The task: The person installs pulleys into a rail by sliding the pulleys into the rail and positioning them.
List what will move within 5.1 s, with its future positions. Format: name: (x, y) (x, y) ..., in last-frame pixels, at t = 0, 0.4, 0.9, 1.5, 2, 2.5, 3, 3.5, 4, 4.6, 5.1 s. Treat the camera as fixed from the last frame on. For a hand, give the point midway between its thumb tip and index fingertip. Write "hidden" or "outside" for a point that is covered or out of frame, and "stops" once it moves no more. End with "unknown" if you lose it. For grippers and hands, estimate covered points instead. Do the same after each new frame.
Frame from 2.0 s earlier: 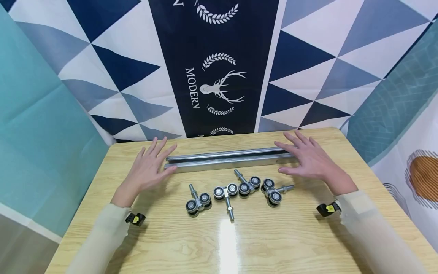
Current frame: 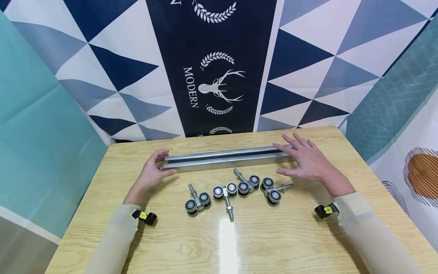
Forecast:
four-wheel metal pulley with bolt: (273, 190) (273, 190) (273, 190) (273, 190) (273, 190) (273, 190) (273, 190) (273, 190) (272, 190) (280, 186) (282, 182)

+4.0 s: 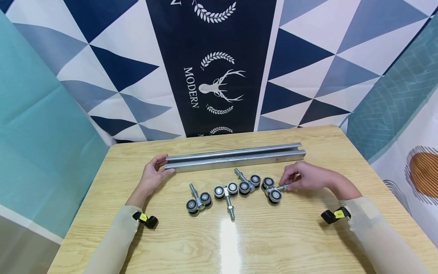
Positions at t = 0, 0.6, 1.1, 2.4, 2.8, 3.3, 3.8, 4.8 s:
four-wheel metal pulley with bolt: (273, 190) (281, 185) (283, 182) (281, 182) (288, 179) stops
right hand: (290, 188) (298, 183) (300, 178) (296, 176) (295, 175) (291, 170) (287, 168) (293, 176)

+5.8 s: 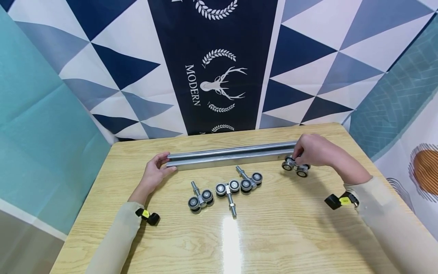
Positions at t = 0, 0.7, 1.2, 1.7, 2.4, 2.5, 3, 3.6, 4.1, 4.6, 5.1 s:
four-wheel metal pulley with bolt: (296, 166) (305, 154) (313, 148) (316, 145) (317, 142) (317, 142) (316, 146) stops

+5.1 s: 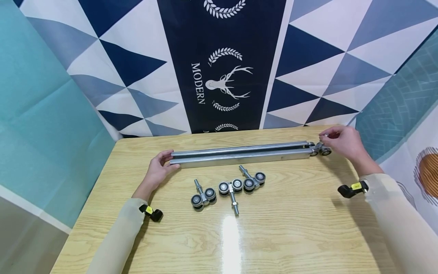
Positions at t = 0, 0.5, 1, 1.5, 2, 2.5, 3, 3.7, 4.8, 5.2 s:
four-wheel metal pulley with bolt: (320, 148) (318, 148) (317, 148) (309, 148) (307, 148) (305, 147) (293, 147) (273, 148) (232, 152) (230, 152)
right hand: (327, 137) (325, 137) (325, 136) (315, 137) (316, 136) (313, 136) (300, 137) (280, 140) (237, 144) (235, 144)

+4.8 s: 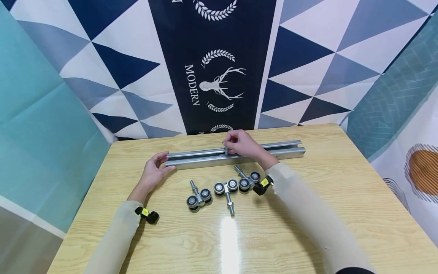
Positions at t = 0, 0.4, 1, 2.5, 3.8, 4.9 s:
four-wheel metal pulley with bolt: (227, 152) (225, 152) (225, 152) (208, 154) (178, 157) (179, 156)
right hand: (232, 144) (229, 144) (230, 144) (211, 147) (180, 150) (188, 149)

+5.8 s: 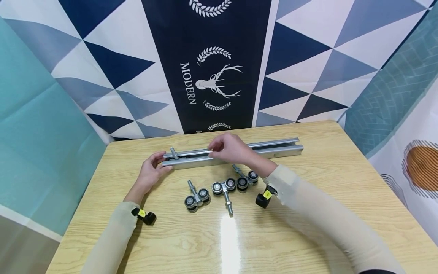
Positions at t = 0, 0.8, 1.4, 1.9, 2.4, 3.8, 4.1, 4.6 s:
right hand: (216, 155) (235, 169) (240, 171) (241, 169) (243, 167) (250, 167) (253, 170) (248, 174)

